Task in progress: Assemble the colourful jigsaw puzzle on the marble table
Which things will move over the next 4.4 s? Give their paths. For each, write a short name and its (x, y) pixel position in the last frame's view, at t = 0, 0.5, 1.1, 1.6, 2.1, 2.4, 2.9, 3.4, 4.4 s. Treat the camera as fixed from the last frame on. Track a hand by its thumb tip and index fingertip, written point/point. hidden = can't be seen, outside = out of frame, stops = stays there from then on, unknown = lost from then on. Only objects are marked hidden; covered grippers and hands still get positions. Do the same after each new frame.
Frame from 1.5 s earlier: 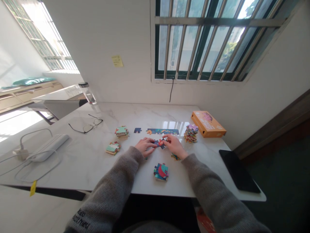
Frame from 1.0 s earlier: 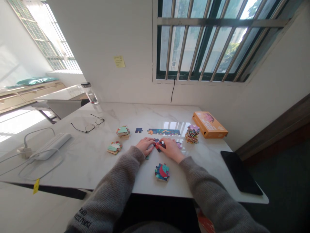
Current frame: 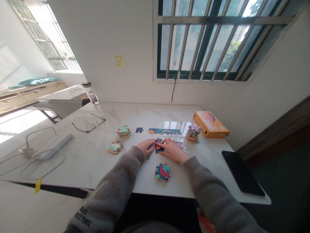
red and navy puzzle piece: (159, 148) (159, 148) (158, 148) (152, 147) stops
teal puzzle piece with red arc: (163, 170) (163, 170) (163, 170) (163, 170) (163, 170) (163, 170) (163, 170) (161, 147) (161, 144)
left hand: (153, 148)/(158, 144) (150, 146)/(154, 142) (144, 162)/(147, 156) (145, 164)/(148, 159) (143, 154)/(146, 147) (153, 166)/(154, 162) (159, 176)/(162, 170) (158, 151)/(159, 148) (159, 150)/(158, 142)
right hand: (161, 153)/(157, 144) (161, 153)/(158, 147) (163, 152)/(157, 145) (155, 151)/(152, 144) (156, 151)/(152, 145) (159, 149)/(155, 142) (175, 138)/(171, 134) (167, 142)/(163, 139) (163, 142)/(165, 142)

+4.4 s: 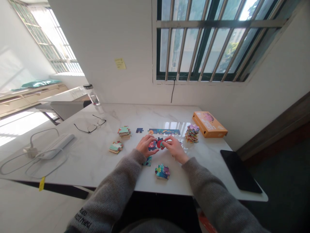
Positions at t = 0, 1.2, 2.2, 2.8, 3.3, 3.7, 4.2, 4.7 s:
teal puzzle piece with red arc: (160, 144) (162, 148) (157, 151) (156, 151) (154, 150) stops
left hand: (158, 149)/(158, 141) (152, 149)/(152, 142) (152, 146)/(153, 142) (151, 148)/(154, 144) (141, 168)/(146, 160) (146, 169)/(149, 162) (147, 166)/(153, 158) (150, 165)/(153, 158)
right hand: (162, 142)/(165, 142) (162, 151)/(162, 147) (161, 156)/(157, 152) (158, 156)/(156, 152) stops

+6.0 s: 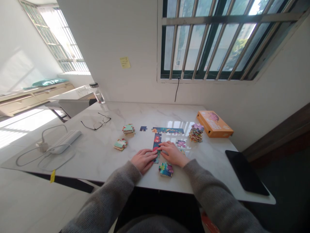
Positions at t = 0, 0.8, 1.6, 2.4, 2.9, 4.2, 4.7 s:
red and navy puzzle piece: (157, 140) (157, 140) (155, 141) (147, 141) stops
dark blue puzzle piece: (158, 135) (158, 135) (156, 136) (148, 136) stops
light teal puzzle piece: (156, 159) (157, 159) (154, 159) (144, 158) (144, 158) hidden hidden
teal puzzle piece with red arc: (156, 148) (156, 148) (154, 150) (145, 149) stops
green, blue and purple puzzle piece: (166, 168) (166, 168) (166, 168) (166, 168) (166, 168) (167, 163) (165, 145)
left hand: (153, 162)/(159, 156) (154, 162)/(160, 156) (154, 165)/(157, 148) (144, 163)/(147, 147) (144, 160)/(147, 148) (162, 168)/(166, 157) (164, 150)/(163, 146)
right hand: (162, 153)/(157, 151) (161, 153)/(157, 151) (160, 155)/(156, 145) (157, 147)/(152, 141) (168, 162)/(165, 160) (171, 168)/(172, 160) (170, 148)/(170, 137)

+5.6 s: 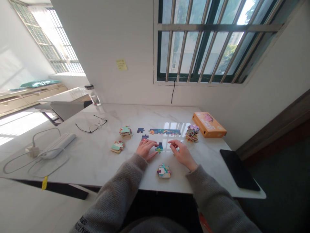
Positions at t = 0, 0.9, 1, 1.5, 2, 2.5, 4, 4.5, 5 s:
green, blue and purple puzzle piece: (158, 148) (158, 149) (158, 149) (159, 149) (160, 148) (162, 149) (164, 150) stops
yellow and green patterned puzzle piece: hidden (176, 154) (172, 154) (162, 155) (162, 156) (162, 156) (164, 157) stops
pink and purple puzzle piece: (178, 144) (178, 144) (178, 144) (178, 144) (178, 144) (178, 144) (175, 147) (160, 151) (155, 147)
left hand: (157, 152)/(157, 146) (154, 150)/(157, 147) (154, 150)/(158, 147) (154, 151)/(159, 146) (156, 154)/(159, 151) (156, 155)/(161, 153) (157, 153)/(160, 146) (159, 156)/(159, 149) (153, 150)/(154, 147)
right hand: (171, 145)/(168, 144) (177, 158)/(177, 151) (174, 158)/(173, 151) (164, 158)/(162, 152) (163, 158)/(161, 152) (167, 152)/(164, 150) (175, 143)/(176, 144) (160, 145)/(162, 147) (164, 162)/(161, 148)

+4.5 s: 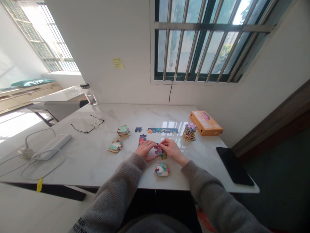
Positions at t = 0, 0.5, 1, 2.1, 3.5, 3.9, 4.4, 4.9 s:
green, blue and purple puzzle piece: (163, 150) (162, 149) (174, 149) (180, 151) (174, 150) stops
yellow and green patterned puzzle piece: (163, 156) (163, 156) (176, 157) (182, 160) (176, 159) stops
pink and purple puzzle piece: (158, 150) (153, 146) (155, 147) (156, 149) (157, 149) (158, 150) (160, 148) (157, 146)
left hand: (157, 154)/(158, 148) (152, 149)/(153, 146) (153, 151)/(154, 147) stops
right hand: (158, 144)/(160, 146) (162, 161)/(159, 147) (175, 161)/(171, 148) (181, 159)/(178, 148) (176, 156)/(174, 148) (163, 148)/(159, 143) (162, 146)/(158, 143) (170, 138)/(166, 134)

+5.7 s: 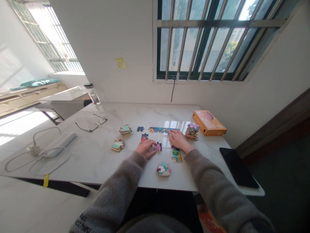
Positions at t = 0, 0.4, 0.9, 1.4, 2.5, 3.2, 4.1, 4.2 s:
pink and purple puzzle piece: (157, 147) (161, 145) (165, 137) (174, 136) stops
left hand: (155, 152)/(156, 146) (158, 150)/(159, 144) (163, 142)/(163, 136) (159, 140)/(158, 132) (157, 140)/(157, 134) (156, 139)/(156, 134) (161, 151)/(160, 150) (165, 160)/(163, 157)
right hand: (170, 137)/(168, 133) (170, 135)/(168, 132) (171, 142)/(167, 133) (175, 138)/(174, 136) (180, 137)/(176, 136) (178, 138)/(176, 136) (180, 144)/(175, 143) (179, 144)/(175, 143)

